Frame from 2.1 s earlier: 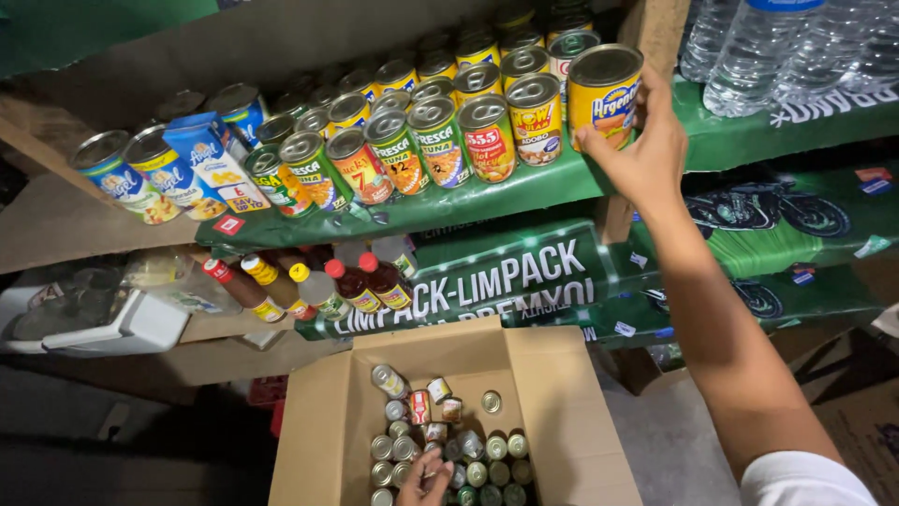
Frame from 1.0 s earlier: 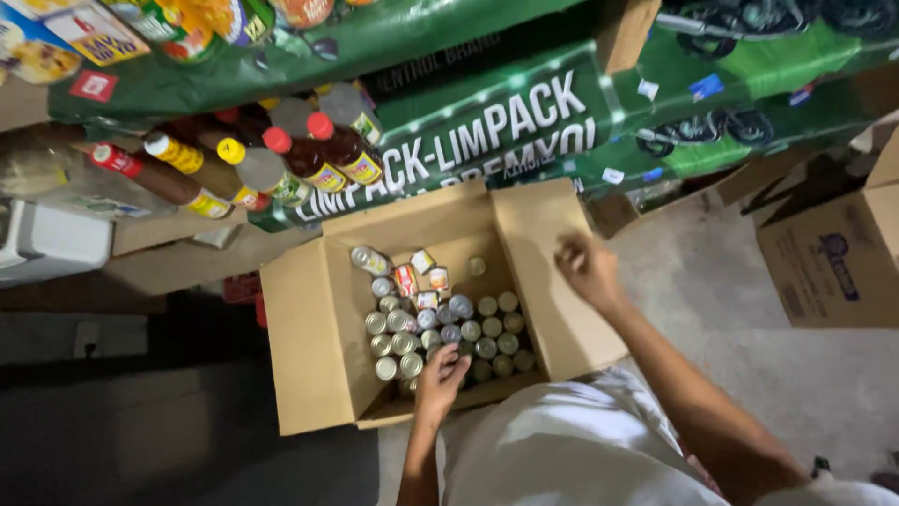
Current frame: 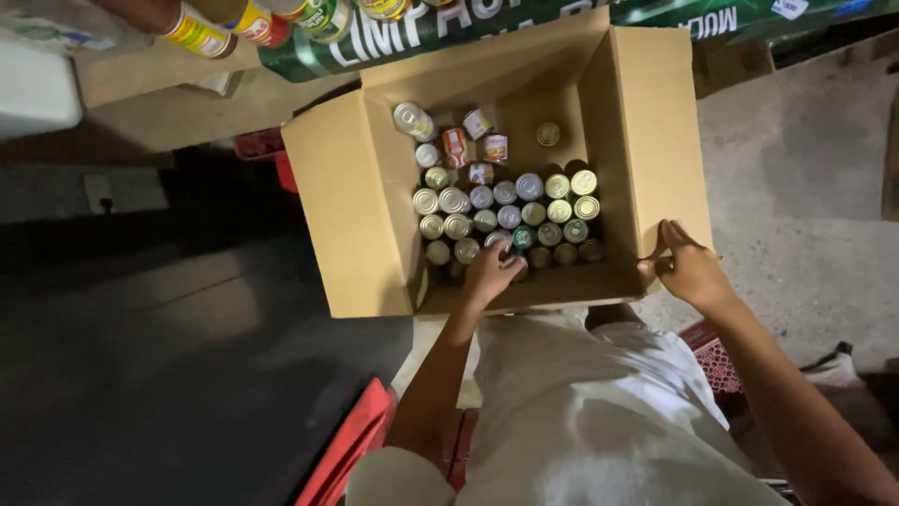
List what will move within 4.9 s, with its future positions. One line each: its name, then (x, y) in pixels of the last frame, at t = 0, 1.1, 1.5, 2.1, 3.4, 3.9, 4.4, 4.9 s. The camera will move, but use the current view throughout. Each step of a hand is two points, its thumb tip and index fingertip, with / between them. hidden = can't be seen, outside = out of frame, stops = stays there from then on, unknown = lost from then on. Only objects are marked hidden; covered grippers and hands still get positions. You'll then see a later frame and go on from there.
dark-labelled Young's Town can: (530, 187) (532, 186) (540, 208) (620, 292) outside outside outside hidden
left hand: (524, 259)/(510, 241) (524, 203)/(533, 173) (542, 219)/(528, 184) (619, 256)/(577, 239) (504, 261)/(487, 240) unknown
right hand: (646, 262)/(668, 222) (634, 264)/(665, 223) (631, 265)/(660, 224) (600, 296)/(615, 233) outside outside outside (576, 178)/(576, 159)

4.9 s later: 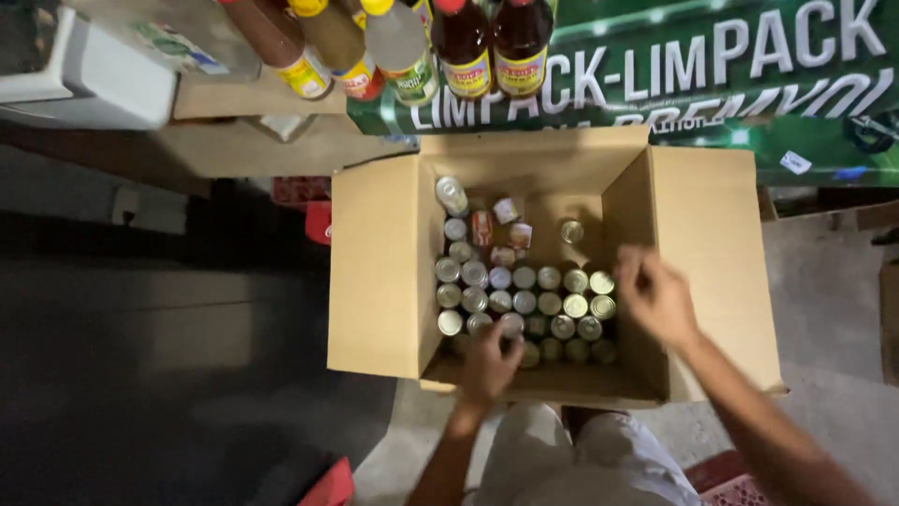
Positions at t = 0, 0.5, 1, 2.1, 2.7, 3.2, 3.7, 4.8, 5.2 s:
red and yellow Lucky 7 can: (473, 274) (483, 270) (484, 263) (604, 350) (594, 288) (508, 261) (446, 299) (563, 216) (590, 213)
left hand: (521, 337)/(511, 321) (491, 276)/(475, 251) (495, 277)/(473, 249) (577, 384)/(570, 332) (592, 339)/(562, 296) (525, 299)/(510, 262) (464, 328)/(439, 295) (581, 250)/(553, 212) (597, 255)/(588, 215)
right hand: (625, 267)/(626, 249) (610, 346)/(615, 329) (612, 343)/(616, 326) (648, 374)/(642, 329) (617, 298)/(627, 250) (569, 106)/(560, 97) outside (597, 173)/(584, 154) (604, 219)/(581, 169)

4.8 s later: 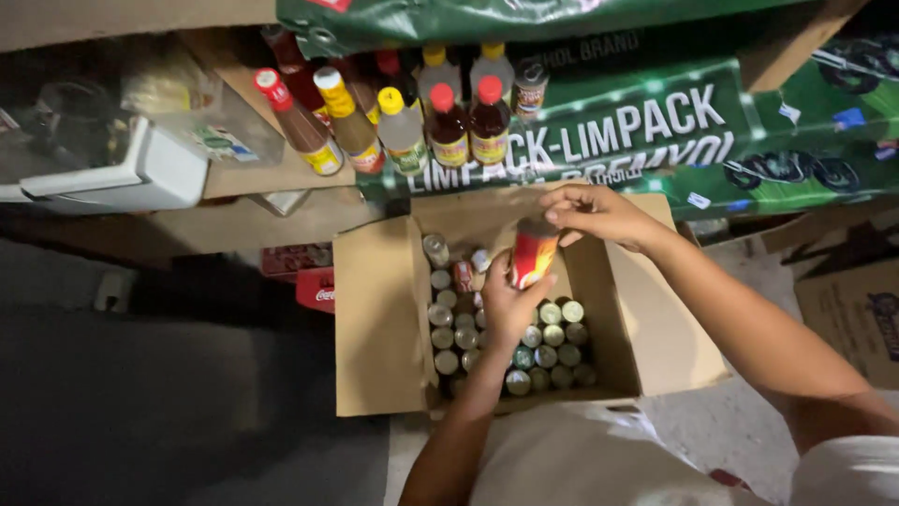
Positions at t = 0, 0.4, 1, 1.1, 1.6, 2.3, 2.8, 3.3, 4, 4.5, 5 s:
red and yellow Lucky 7 can: (532, 254) (552, 251) (527, 125) (525, 120) (525, 116) (525, 132) stops
red Lucky 7 sardines can: (499, 351) (499, 351) (499, 351) (499, 351) (499, 351) (499, 351) (499, 351) (506, 361) (511, 344) (564, 311) (583, 319)
left hand: (552, 276)/(525, 250) (565, 277)/(552, 249) (483, 329)/(487, 323) (473, 344)/(475, 338) (458, 355)/(459, 348) (466, 359)/(462, 352) (480, 355)/(470, 346) (499, 366)/(506, 350) (505, 355)/(504, 332) (541, 335)/(530, 297) (564, 306)/(543, 250)
right hand: (554, 217)/(541, 205) (565, 249)/(541, 215) (524, 126)/(555, 82) (518, 122)/(554, 73) (519, 129)/(541, 76) (597, 295)/(592, 280) (609, 351)/(605, 340) (609, 355)/(607, 344) (606, 356)/(604, 343) (605, 312)/(592, 309) (587, 324)/(566, 284)

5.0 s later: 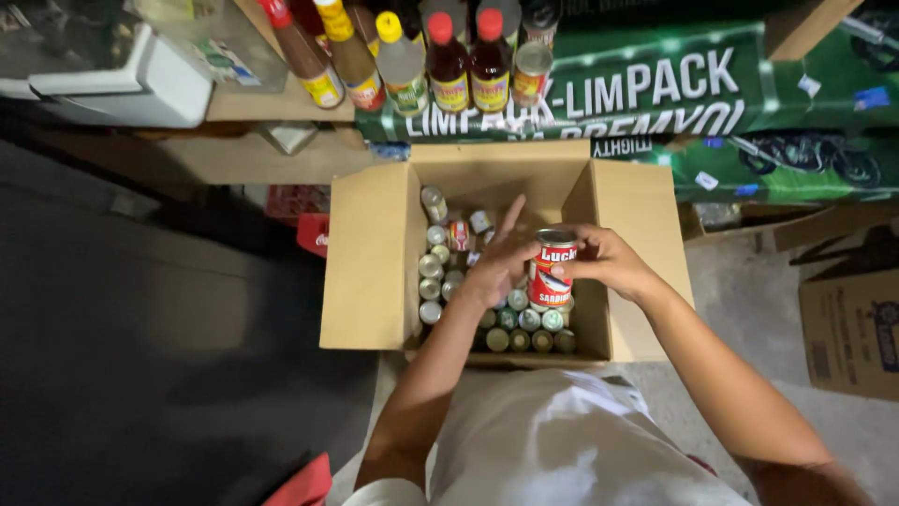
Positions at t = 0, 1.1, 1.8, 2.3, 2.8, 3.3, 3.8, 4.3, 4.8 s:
red Lucky 7 sardines can: (553, 267) (580, 32) (571, 28) stops
red Lucky 7 sardines can: (430, 266) (430, 266) (430, 266) (430, 266) (430, 266) (431, 278) (435, 273) (508, 271) (557, 248)
left hand: (536, 253)/(528, 200) (421, 307)/(423, 299) (435, 302)/(437, 297) (463, 320)/(464, 315) (475, 303)/(468, 295) (439, 276)/(435, 264) (442, 272)/(439, 262) (495, 295)/(486, 263) (545, 277)/(532, 239)
right hand: (556, 272)/(544, 235) (574, 47)/(587, 6) (585, 78)/(610, 35) (589, 273)/(586, 260) (567, 349)/(570, 337) (567, 346)/(575, 339) (568, 347)/(575, 341) (570, 309)/(570, 299) (586, 231)/(580, 223)

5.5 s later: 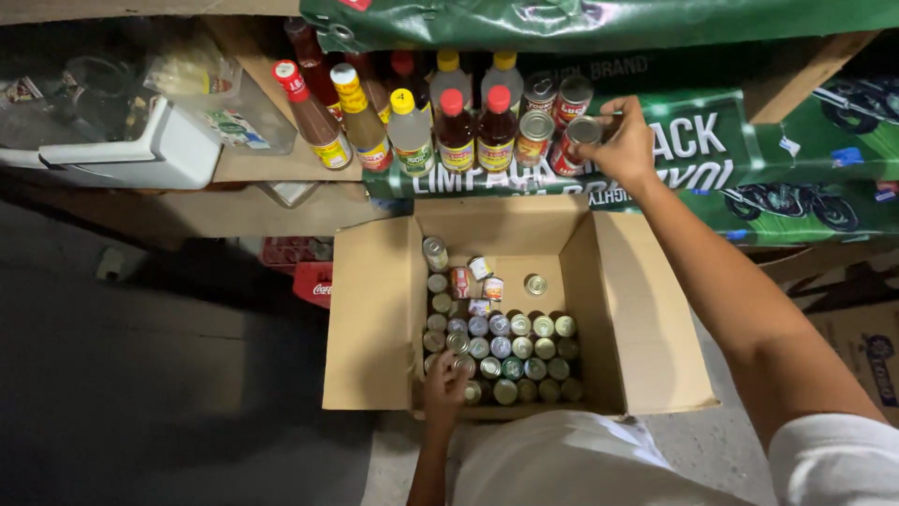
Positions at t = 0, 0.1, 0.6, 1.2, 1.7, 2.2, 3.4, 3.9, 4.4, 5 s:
pale yellow can with silver lid: (435, 253) (435, 253) (435, 253) (435, 253) (434, 248) (433, 257) (530, 298) stops
red and orange can: (461, 282) (461, 282) (461, 282) (461, 282) (461, 282) (461, 282) (461, 282) (463, 283) (474, 277) (480, 277)
left hand: (467, 368)/(454, 352) (460, 370)/(449, 356) (461, 365)/(450, 350) (466, 310)/(453, 293) (450, 259)/(449, 247) (446, 269)/(445, 259) (513, 282)/(502, 284) (466, 281)/(460, 265) (482, 292)/(471, 279) (487, 284)/(476, 265)
right hand: (575, 147)/(609, 111) (572, 144)/(605, 108) (553, 142)/(598, 117) (581, 282)/(591, 276) (588, 353)/(593, 344) (586, 359)/(591, 345) (592, 359)/(596, 349) (593, 360)/(603, 352) (588, 354)/(594, 345) (595, 358)/(599, 348)

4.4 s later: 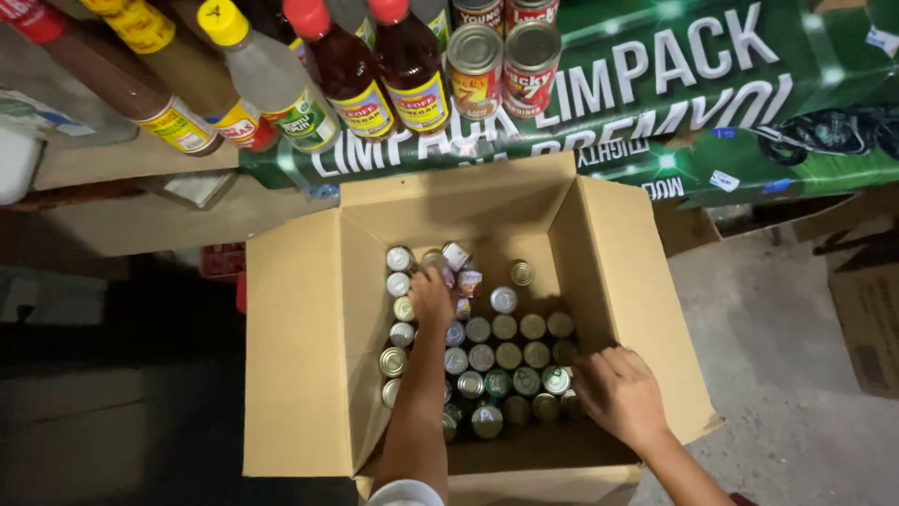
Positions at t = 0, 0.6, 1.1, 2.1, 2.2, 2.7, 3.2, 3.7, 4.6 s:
red and orange can: (434, 267) (440, 269) (522, 291) (623, 166) (639, 104) outside outside (577, 17) (577, 17)
left hand: (449, 282)/(434, 268) (452, 275)/(435, 253) (499, 292)/(462, 235) (456, 384)/(456, 350) (425, 412)/(428, 388) (379, 428)/(382, 417) (379, 412)/(381, 404) (398, 404)/(398, 408) (432, 352)/(420, 342)
right hand: (577, 377)/(584, 365) (586, 382)/(591, 370) (590, 364)/(589, 348) (623, 167)/(669, 91) (638, 95)/(696, 14) outside (581, 3)/outside (632, 88)/(641, 65) (568, 390)/(571, 372)

